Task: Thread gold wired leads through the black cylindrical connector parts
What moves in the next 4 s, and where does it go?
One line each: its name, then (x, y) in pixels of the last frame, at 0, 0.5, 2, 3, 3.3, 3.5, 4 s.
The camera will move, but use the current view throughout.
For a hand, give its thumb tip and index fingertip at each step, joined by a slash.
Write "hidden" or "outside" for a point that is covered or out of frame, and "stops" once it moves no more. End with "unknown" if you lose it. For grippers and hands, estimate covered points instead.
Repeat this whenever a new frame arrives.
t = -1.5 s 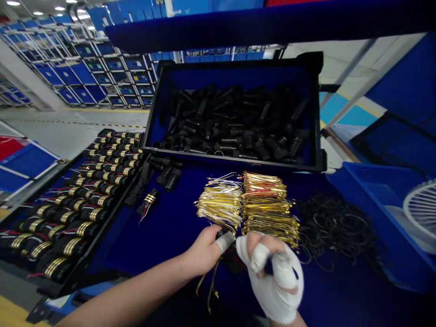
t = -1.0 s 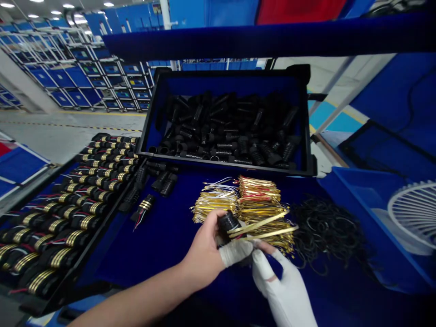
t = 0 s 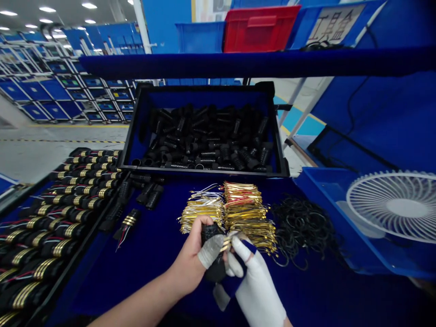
black cylindrical connector: (214, 252) (219, 215) (243, 229) (230, 277) (230, 276) (231, 276) (257, 265)
bunch of gold wired leads: (230, 240) (231, 201) (251, 218) (229, 277) (229, 278) (230, 270) (255, 252)
blue-wrapped metal tweezers: (228, 287) hidden (247, 301) (303, 317) (295, 321) (289, 293) (323, 287)
left hand: (223, 238)/(214, 230) (220, 197)/(216, 195) (246, 217)/(243, 209) (256, 306)/(239, 272) (254, 313)/(240, 272) (252, 281)/(242, 257) (274, 257)/(264, 241)
right hand: (235, 237)/(232, 254) (225, 230)/(226, 222) (259, 244)/(241, 246) (331, 315)/outside (315, 320)/outside (278, 277)/(268, 272) (303, 271)/(299, 257)

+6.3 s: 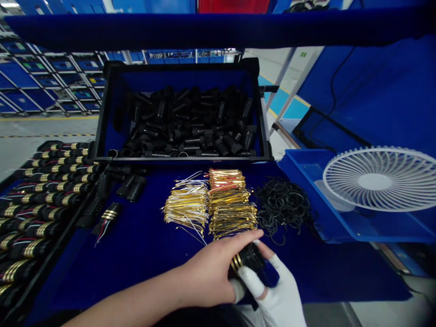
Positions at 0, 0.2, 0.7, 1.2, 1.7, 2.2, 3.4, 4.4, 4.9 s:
black cylindrical connector: (245, 260) (231, 262) (225, 236) (228, 234) (240, 246) (235, 270) (242, 251) hidden hidden
bunch of gold wired leads: (237, 263) (234, 262) (229, 233) (229, 233) (234, 245) (237, 267) (235, 252) hidden hidden
gold lead with white wire: hidden hidden hidden hidden hidden hidden (190, 237) (185, 237) (202, 200)
black rubber ring: (251, 255) (240, 250) hidden hidden hidden hidden hidden hidden hidden
black rubber ring: hidden hidden (284, 216) (248, 241) (243, 238) (241, 258) (242, 246) hidden hidden
blue-wrapped metal tweezers: (268, 273) (277, 263) (277, 265) (276, 268) (264, 259) (277, 272) (263, 272) (231, 237) (210, 242)
left hand: (251, 300)/(262, 233) (239, 241)/(244, 224) (228, 222)/(232, 225) (250, 248)/(231, 207) (252, 260)/(247, 220) (228, 228)/(259, 260) (249, 265)/(241, 221) (125, 220)/(121, 203) (136, 193)/(131, 182)
right hand: (243, 263)/(246, 241) (255, 247)/(252, 236) (279, 214)/(279, 212) (258, 250)/(254, 247) (247, 249)/(247, 230) (256, 263)/(253, 246) (241, 263)/(243, 237) (201, 249)/(192, 259) (218, 208)/(210, 199)

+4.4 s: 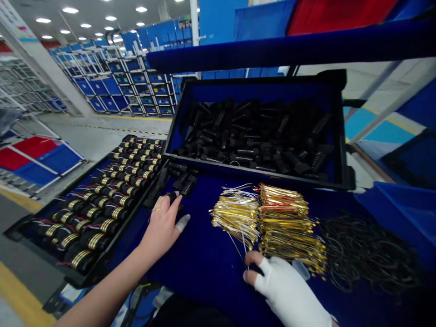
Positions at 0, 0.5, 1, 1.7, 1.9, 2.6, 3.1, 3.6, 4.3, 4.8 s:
black cylindrical connector: (187, 184) (193, 185) (213, 229) (237, 247) (229, 250) (253, 282) (255, 293) (241, 272) (233, 266) (217, 232)
gold lead with white wire: (242, 250) (284, 219) (257, 249) (257, 257) (262, 255) (277, 281) (227, 311) (214, 302) (207, 261) (227, 217)
blue-wrapped metal tweezers: (298, 270) (290, 269) (291, 270) (274, 273) (270, 269) (290, 302) (299, 326) (323, 313) (313, 251) (294, 238)
left hand: (183, 214)/(181, 197) (197, 192)/(192, 181) (212, 206)/(230, 225) (264, 256)/(249, 243) (237, 224)/(247, 236) (263, 259)/(268, 255) (273, 279)/(269, 289) (252, 264)/(249, 271) (237, 237)/(235, 246) (213, 211)/(227, 221)
right hand: (257, 269)/(246, 275) (304, 234)/(287, 221) (268, 257)/(265, 250) (246, 256)/(247, 268) (289, 244)/(280, 237) (272, 276)/(275, 285) (272, 291)/(271, 299) (358, 307)/outside (290, 238)/(283, 231) (289, 231)/(284, 227)

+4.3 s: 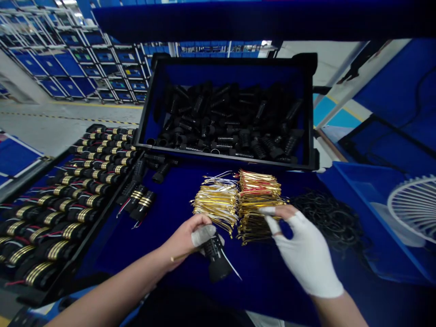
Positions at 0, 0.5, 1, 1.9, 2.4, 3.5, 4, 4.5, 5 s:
black cylindrical connector: (214, 252) (198, 222) (195, 220) (193, 223) (213, 228) hidden (228, 292) (243, 277) (243, 279)
gold lead with white wire: (185, 253) (207, 206) (214, 215) (212, 219) (223, 224) hidden hidden (272, 275) (206, 307)
gold lead with black wire: hidden hidden hidden hidden (237, 235) hidden (274, 285) (271, 299) (204, 315)
blue-wrapped metal tweezers: (285, 229) (269, 218) (270, 218) (270, 218) (270, 247) hidden hidden (277, 290) (279, 289)
left hand: (216, 225)/(216, 233) (192, 201)/(207, 210) (194, 201)/(206, 209) (194, 204)/(206, 212) (208, 210)/(222, 213) unknown

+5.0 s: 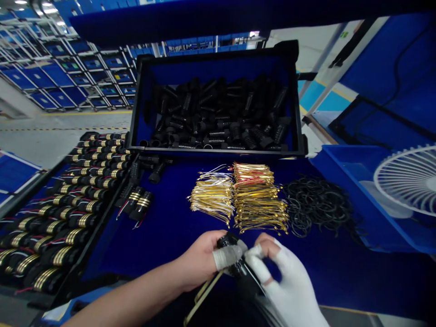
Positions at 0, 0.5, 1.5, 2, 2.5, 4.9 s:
black cylindrical connector: (238, 263) (226, 246) (197, 226) (195, 209) (191, 214) hidden
gold lead with white wire: (204, 291) (212, 273) (196, 236) (214, 198) (210, 206) hidden
gold lead with black wire: (202, 298) (213, 278) (197, 239) (214, 202) (210, 210) hidden
gold lead with red wire: hidden hidden hidden (313, 160) (281, 238) hidden
blue-wrapped metal tweezers: (272, 268) (290, 266) (295, 206) (296, 187) (356, 258) hidden
left hand: (247, 252)/(244, 256) (236, 239)/(231, 239) (194, 196)/(209, 219) (190, 190)/(205, 195) (190, 195)/(202, 201) unknown
right hand: (248, 256)/(251, 267) (321, 256)/(291, 281) (242, 167)/(244, 167) (311, 153)/(307, 154) (315, 240)/(314, 229) unknown

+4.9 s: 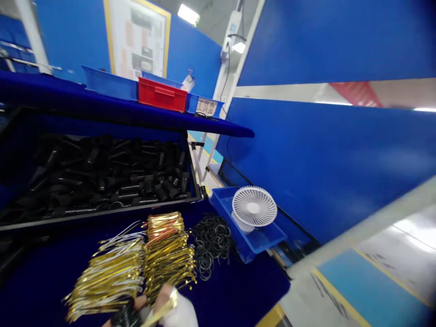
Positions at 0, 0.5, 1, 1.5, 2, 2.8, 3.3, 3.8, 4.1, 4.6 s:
gold lead with white wire: hidden hidden hidden outside outside (155, 282) (141, 285) (124, 300) (116, 313) (132, 288)
gold lead with black wire: hidden hidden hidden outside outside (156, 285) (142, 287) (124, 305) (115, 319) (130, 294)
gold lead with red wire: hidden hidden outside outside outside (168, 283) (152, 287) (130, 308) (120, 324) (133, 298)
blue-wrapped metal tweezers: hidden hidden (198, 313) (158, 319) outside (163, 301) (149, 299) outside outside outside

